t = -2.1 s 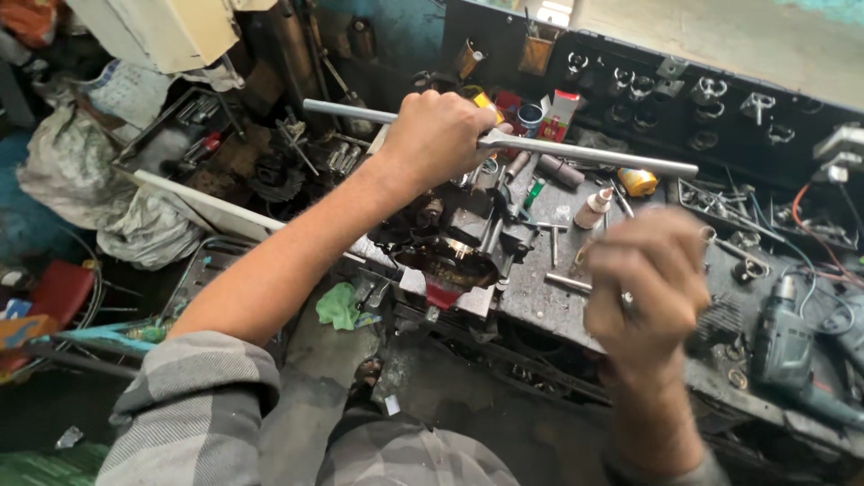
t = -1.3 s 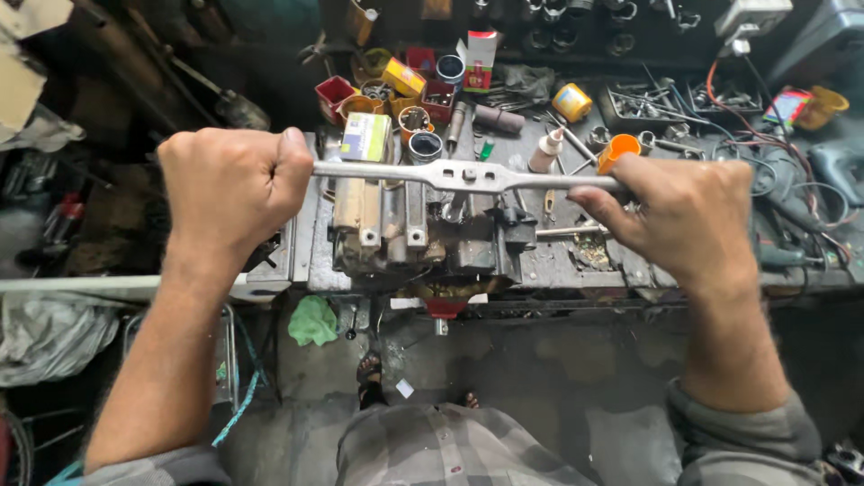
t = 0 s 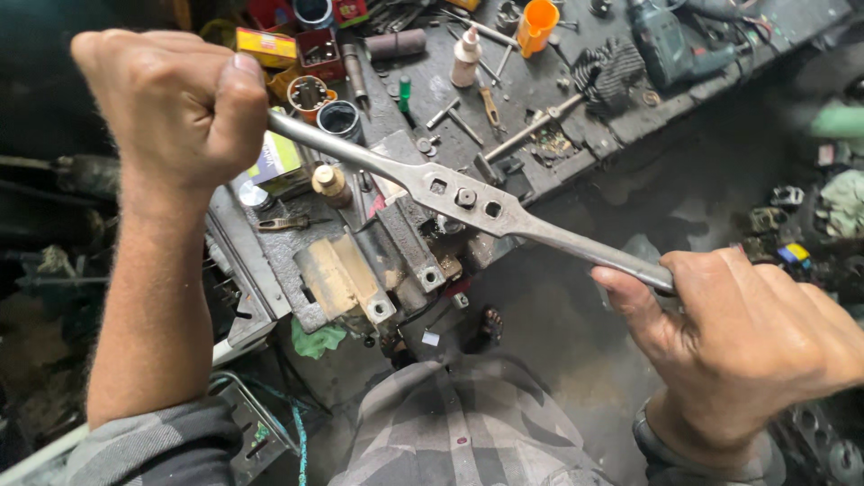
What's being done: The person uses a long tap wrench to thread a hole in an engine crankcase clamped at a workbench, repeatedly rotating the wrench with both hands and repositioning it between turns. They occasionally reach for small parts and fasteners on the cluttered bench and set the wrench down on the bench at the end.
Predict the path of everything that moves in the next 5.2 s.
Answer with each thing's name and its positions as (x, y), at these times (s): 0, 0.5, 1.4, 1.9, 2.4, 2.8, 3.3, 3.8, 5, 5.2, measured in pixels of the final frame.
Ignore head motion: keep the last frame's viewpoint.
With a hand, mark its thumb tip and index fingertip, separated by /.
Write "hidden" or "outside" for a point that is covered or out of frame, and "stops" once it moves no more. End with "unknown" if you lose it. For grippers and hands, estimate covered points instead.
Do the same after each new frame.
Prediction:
long steel tap wrench: (466, 198) (463, 210) (480, 232) (515, 234) (578, 273) (584, 254) (603, 278) (561, 254) (515, 238) (521, 245)
steel threading tap: (459, 211) (460, 221) (462, 237) (484, 240) (529, 269) (537, 260) (549, 276) (517, 258) (484, 248) (488, 252)
left hand: (238, 68)/(228, 110) (240, 88)/(218, 141) (207, 390)/(229, 457) (297, 457)/(313, 479) outside outside outside (324, 470)/(306, 479) (321, 389)/(311, 457) (358, 446)/(346, 485)
right hand: (603, 268)/(687, 292) (595, 269)/(684, 298) (584, 157)/(635, 100) (593, 137)/(656, 80) (650, 183)/(712, 118) (666, 167)/(721, 117) (701, 191)/(769, 129) (654, 169)/(725, 107) (599, 150)/(655, 98) (588, 139)/(655, 81)

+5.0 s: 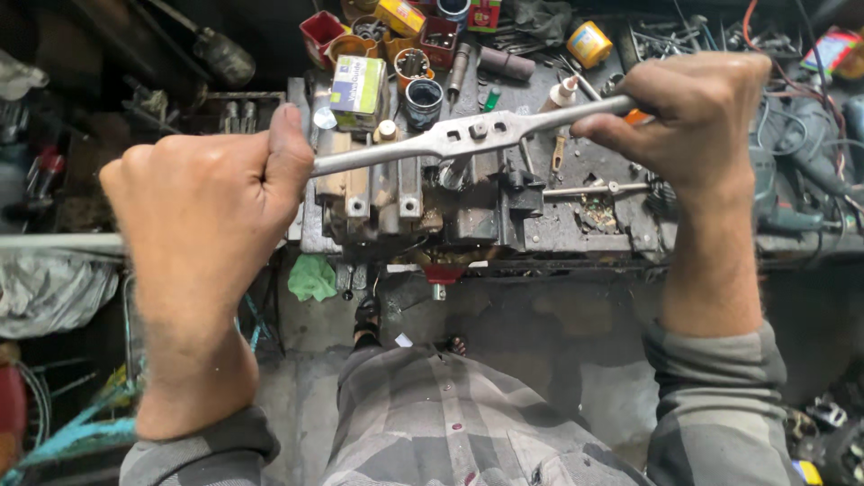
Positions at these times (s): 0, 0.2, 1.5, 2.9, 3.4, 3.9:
long steel tap wrench: (478, 132) (479, 137) (463, 132) (446, 144) (433, 150) (431, 102)
steel threading tap: (462, 165) (463, 167) (456, 162) (449, 174) (437, 179) (417, 156)
left hand: (294, 109)/(262, 181) (295, 141)/(272, 206) (281, 67)/(258, 111) outside/(339, 2) unknown
right hand: (581, 127)/(644, 110) (578, 118)/(649, 97) (571, 160)/(664, 165) (504, 256)/(570, 318) (449, 268)/(482, 356) (576, 241)/(612, 229)

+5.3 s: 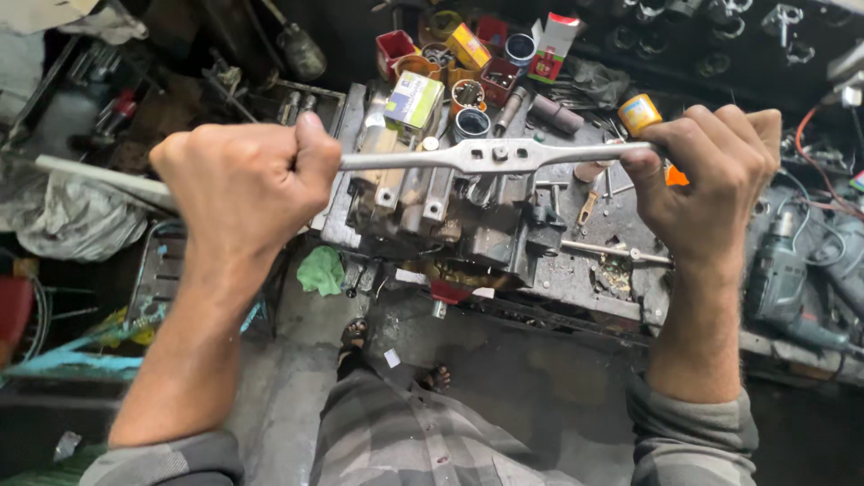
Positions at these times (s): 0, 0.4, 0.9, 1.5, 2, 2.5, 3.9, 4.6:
long steel tap wrench: (499, 154) (498, 161) (498, 166) (498, 168) (496, 172) (493, 171) (507, 144) (494, 158)
steel threading tap: (486, 184) (484, 181) (482, 184) (479, 184) (477, 185) (475, 179) (466, 184) (473, 186)
left hand: (307, 120)/(288, 177) (317, 101)/(284, 158) (326, 74)/(287, 127) (347, 41)/(308, 78) (355, 27)/(334, 54) (380, 10)/(349, 36) outside (332, 190)/(296, 245)
right hand: (628, 155)/(651, 155) (624, 178)/(652, 185) (629, 211)/(654, 210) (618, 248)/(642, 262) (607, 254)/(633, 279) (588, 268)/(619, 310) (645, 274)/(674, 267) (611, 110)/(626, 106)

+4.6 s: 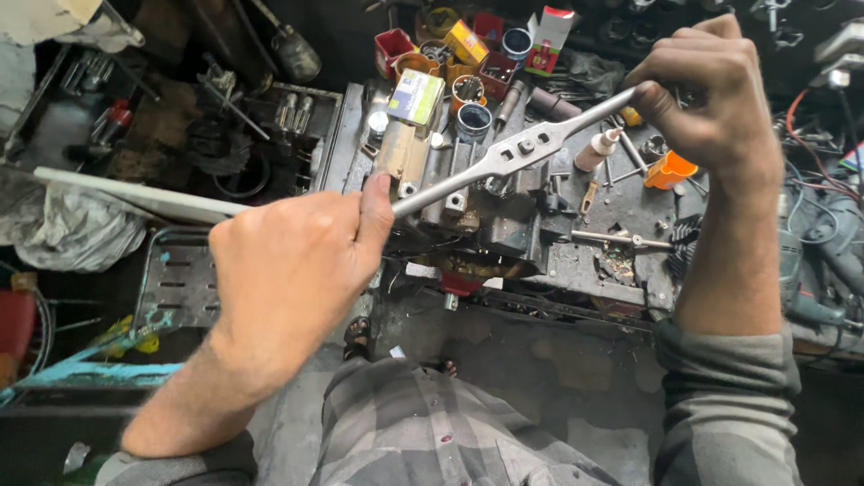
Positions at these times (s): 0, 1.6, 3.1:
left hand: (384, 182)/(347, 236) outside/(355, 25) (432, 230)/(395, 272)
right hand: (630, 98)/(642, 94) (640, 239)/(673, 255) (617, 55)/(613, 47)

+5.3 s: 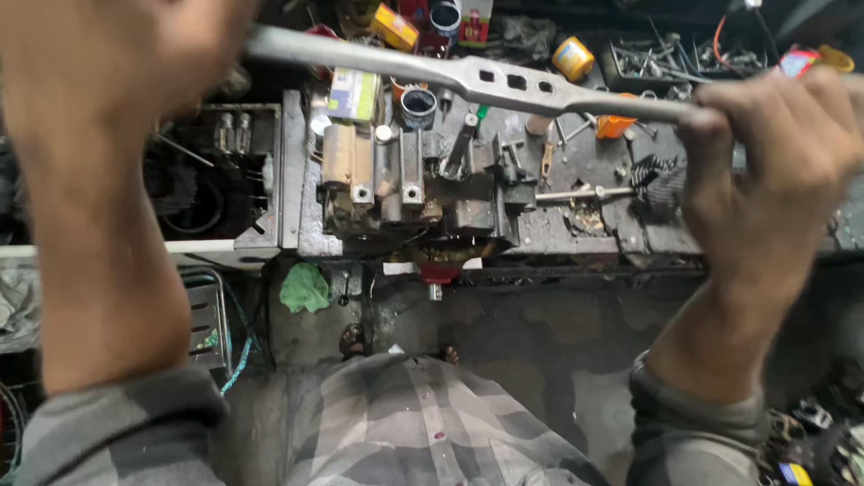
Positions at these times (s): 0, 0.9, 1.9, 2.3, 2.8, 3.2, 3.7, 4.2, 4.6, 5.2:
long steel tap wrench: (516, 84) (466, 114) (470, 121) (461, 116) (459, 120) (390, 106) (432, 136) (465, 100) (461, 107) (459, 117)
steel threading tap: (460, 146) (455, 145) (458, 154) (453, 149) (454, 149) (412, 140) (438, 158) (454, 133) stops
right hand: (685, 126)/(694, 126) (529, 2)/outside (618, 158)/(624, 127) (657, 177)/(604, 121) (416, 437)/(442, 419) (188, 443)/(207, 419) (575, 48)/(602, 32) outside (535, 35)/(490, 39) (335, 433)/(277, 379)

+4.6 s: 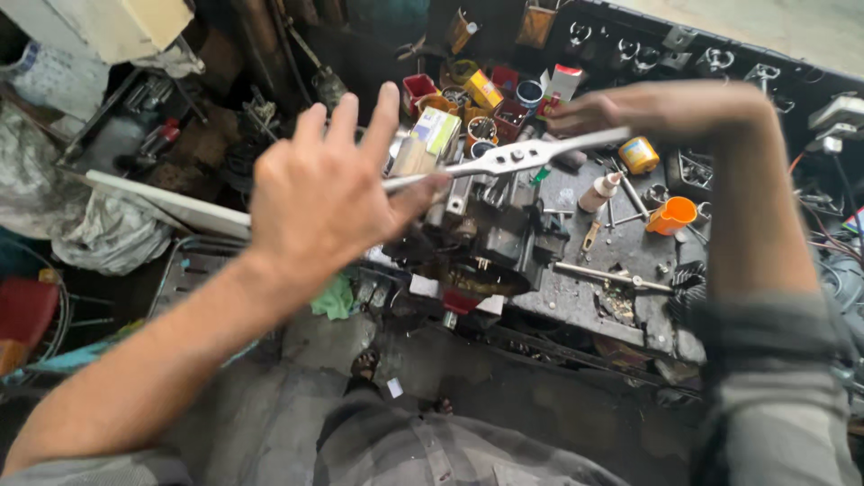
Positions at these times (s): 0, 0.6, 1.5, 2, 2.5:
left hand: (438, 166)/(384, 85) (711, 38)/(711, 78) (417, 319)/(470, 254) (402, 154)/(435, 66) (756, 95)/(755, 103)
right hand: (597, 118)/(559, 114) (324, 381)/(298, 311) (541, 42)/(569, 23) (676, 197)/(627, 185) (303, 350)/(266, 278)

